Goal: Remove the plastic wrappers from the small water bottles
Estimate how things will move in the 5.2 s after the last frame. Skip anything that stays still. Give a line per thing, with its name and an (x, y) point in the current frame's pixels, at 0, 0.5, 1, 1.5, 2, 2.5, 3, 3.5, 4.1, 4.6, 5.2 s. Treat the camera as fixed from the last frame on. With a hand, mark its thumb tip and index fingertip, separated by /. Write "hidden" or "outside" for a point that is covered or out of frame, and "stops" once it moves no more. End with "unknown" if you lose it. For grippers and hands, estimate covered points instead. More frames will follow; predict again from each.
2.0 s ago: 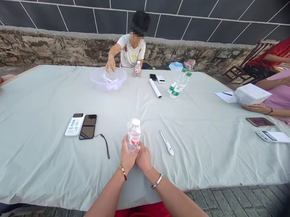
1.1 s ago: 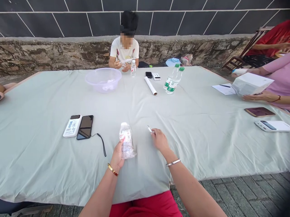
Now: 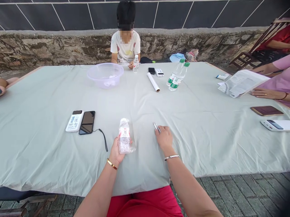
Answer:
small water bottle with red label: (125, 136) (126, 137) (132, 134) (132, 133) (130, 143) (138, 129) (143, 124) (136, 131) (135, 133) (141, 135) (143, 135)
clear plastic wrapper: (126, 137) (127, 139) (131, 135) (126, 135) (124, 133) (124, 130) (128, 122) (120, 144) (128, 139) (117, 142) (112, 140)
left hand: (120, 134)/(126, 133) (120, 134)/(128, 134) (127, 132)/(125, 132) (113, 127)/(115, 134) (113, 123)/(115, 135) (103, 128)/(110, 134) (129, 147)/(126, 155) (107, 134)/(113, 132) (122, 133)/(122, 136) (96, 132)/(93, 134) (88, 133)/(85, 132)
right hand: (157, 129)/(157, 127) (137, 131)/(136, 128) (130, 133)/(131, 130) (136, 129)/(130, 131) (137, 130)/(128, 135) (135, 126)/(141, 124) (137, 123)/(144, 119) (133, 127)/(138, 118) (132, 131)/(135, 122) (139, 135)/(143, 127) (139, 135)/(148, 123)

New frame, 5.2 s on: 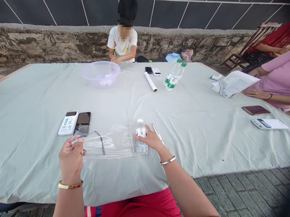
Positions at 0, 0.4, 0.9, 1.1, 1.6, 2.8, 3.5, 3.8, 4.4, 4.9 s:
small water bottle with red label: (141, 137) (147, 110) (148, 111) (148, 111) (148, 111) (148, 111) (148, 109) (145, 89) (143, 79) (143, 80)
small water bottle with red label: (134, 63) (134, 63) (134, 63) (134, 63) (134, 63) (134, 63) (134, 63) (134, 63) (134, 63) (122, 67)
clear plastic wrapper: (109, 143) (114, 138) (118, 135) (101, 149) (113, 147) (121, 128) (109, 116) (97, 90) (100, 75) (99, 76)
clear plastic wrapper: hidden hidden hidden hidden hidden hidden (124, 60) (124, 60) (124, 60) (122, 68)
left hand: (83, 137)/(79, 136) (96, 136)/(93, 135) (103, 140)/(91, 129) (101, 148)/(99, 143) (100, 150)/(100, 156) (116, 131)/(112, 127) (106, 111)/(102, 110) (96, 85)/(92, 84) (103, 73)/(101, 74) (120, 113)/(120, 110)
right hand: (137, 136)/(145, 124) (141, 117)/(150, 107) (129, 132)/(133, 115) (109, 161)/(95, 145) (130, 135)/(129, 135) (123, 131)/(121, 126) (143, 117)/(149, 113) (141, 96)/(146, 95) (141, 88)/(146, 87) (126, 82)/(132, 79)

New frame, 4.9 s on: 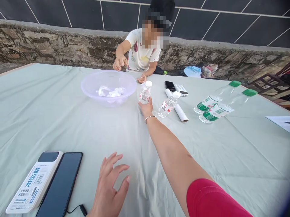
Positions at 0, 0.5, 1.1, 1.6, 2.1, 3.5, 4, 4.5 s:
left hand: (129, 177)/(129, 170) (129, 212)/(129, 195) outside outside outside unknown
right hand: (139, 102)/(148, 97) (143, 131)/(149, 127) outside outside outside outside outside outside

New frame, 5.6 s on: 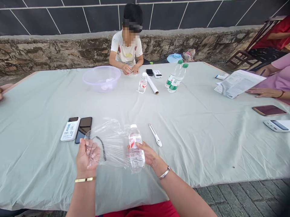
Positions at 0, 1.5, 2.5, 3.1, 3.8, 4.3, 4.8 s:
small water bottle with red label: (136, 148) (148, 148) (147, 119) stops
clear plastic wrapper: (111, 145) (112, 137) (104, 136) (112, 174) (116, 148) (121, 158) (115, 146)
left hand: (87, 139)/(89, 148) (78, 136)/(80, 145) (122, 149)/(117, 158) (98, 151)/(99, 161) (102, 151)/(103, 159) (123, 146)/(121, 151) (111, 145)/(112, 146)
right hand: (136, 144)/(132, 142) (152, 139)/(143, 135) (146, 125)/(156, 114) (122, 178)/(116, 169) (131, 143)/(132, 140) (122, 157)/(121, 160) (116, 150)/(116, 146)

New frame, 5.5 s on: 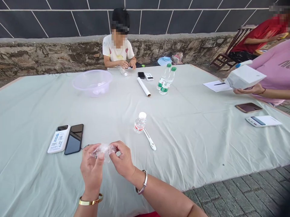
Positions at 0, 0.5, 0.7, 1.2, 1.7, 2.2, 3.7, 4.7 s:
small water bottle with red label: (124, 72) (124, 72) (124, 72) (124, 72) (124, 72) (124, 72) (124, 72) (121, 105)
small water bottle with red label: (140, 123) (141, 123) (141, 122) (138, 107) (137, 93) (136, 87) (122, 68) (122, 68)
clear plastic wrapper: hidden hidden hidden hidden hidden hidden (117, 90) (119, 105)
clear plastic wrapper: (104, 151) (99, 142) (99, 132) (94, 105) (91, 85) (91, 85) hidden hidden
left hand: (103, 150)/(98, 145) (98, 139)/(94, 135) (100, 128)/(97, 125) unknown
right hand: (110, 151)/(107, 150) (140, 132)/(148, 122) (138, 128)/(142, 123) (135, 113)/(140, 111) (133, 97)/(139, 96) (133, 97)/(140, 94) (127, 118)/(127, 115) (128, 109)/(129, 109)

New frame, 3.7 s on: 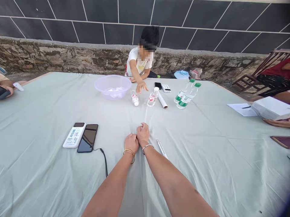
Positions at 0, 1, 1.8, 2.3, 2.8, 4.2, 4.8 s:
small water bottle with red label: (135, 98) (137, 113) (135, 174) (136, 169) (134, 166) (139, 168) (139, 167)
white utility knife: (162, 149) hidden hidden (152, 145) (154, 186) (161, 156) (161, 156)
clear plastic wrapper: (135, 98) (137, 113) (135, 179) (137, 172) (134, 168) (136, 168) (130, 161)
left hand: (135, 138)/(138, 140) (134, 139)/(136, 139) (128, 155)/(139, 166) (128, 151)/(133, 160) (126, 150)/(132, 159) (130, 152)/(129, 162) (121, 150)/(124, 152)
right hand: (141, 127)/(141, 124) (144, 118)/(144, 118) (152, 140)/(151, 138) (154, 149)/(152, 150) (161, 185)/(155, 184) (131, 163)/(140, 147) (134, 159)/(141, 147)

